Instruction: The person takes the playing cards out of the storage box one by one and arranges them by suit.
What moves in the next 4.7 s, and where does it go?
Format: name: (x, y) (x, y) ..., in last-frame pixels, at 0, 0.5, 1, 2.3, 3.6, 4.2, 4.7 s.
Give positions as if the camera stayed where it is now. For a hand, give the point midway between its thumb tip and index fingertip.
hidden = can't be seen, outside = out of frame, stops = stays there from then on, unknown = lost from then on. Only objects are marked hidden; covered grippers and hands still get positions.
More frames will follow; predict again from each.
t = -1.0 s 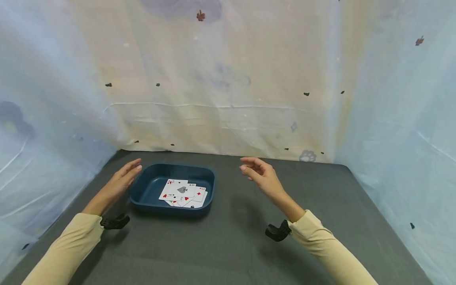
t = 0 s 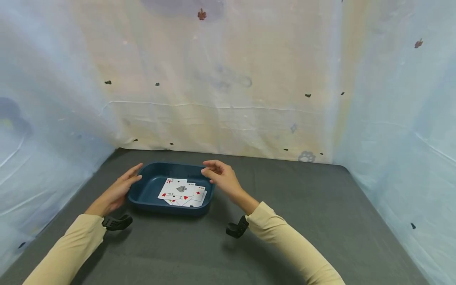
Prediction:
ace of spades card: (181, 189) (181, 189) (181, 189) (180, 190) (173, 181) (181, 173) (195, 169)
right hand: (199, 168) (186, 171) (179, 176) (180, 189) (178, 181) (185, 176) (200, 173)

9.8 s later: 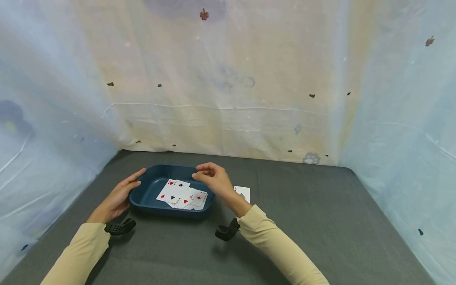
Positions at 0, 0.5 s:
right hand: (192, 173) (182, 174)

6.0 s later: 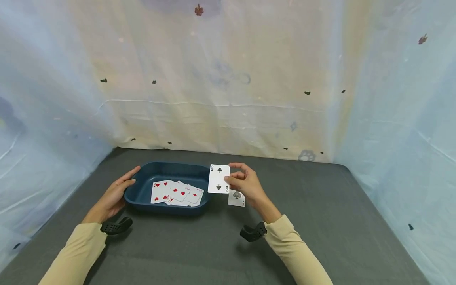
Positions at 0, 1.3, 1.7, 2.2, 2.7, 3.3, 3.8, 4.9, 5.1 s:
two of clubs card: (219, 179) (262, 191) (262, 195) stops
right hand: (223, 172) (266, 187) (266, 192) (265, 194) (267, 194) (265, 188) (257, 180) (215, 170) (204, 169)

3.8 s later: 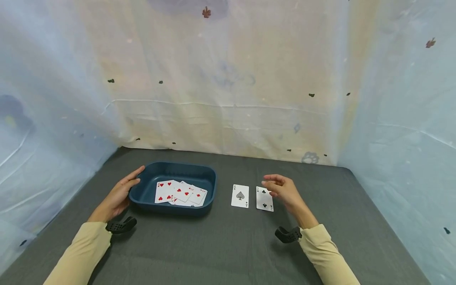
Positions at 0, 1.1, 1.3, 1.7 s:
right hand: (260, 182) (219, 171) (208, 170) (192, 171)

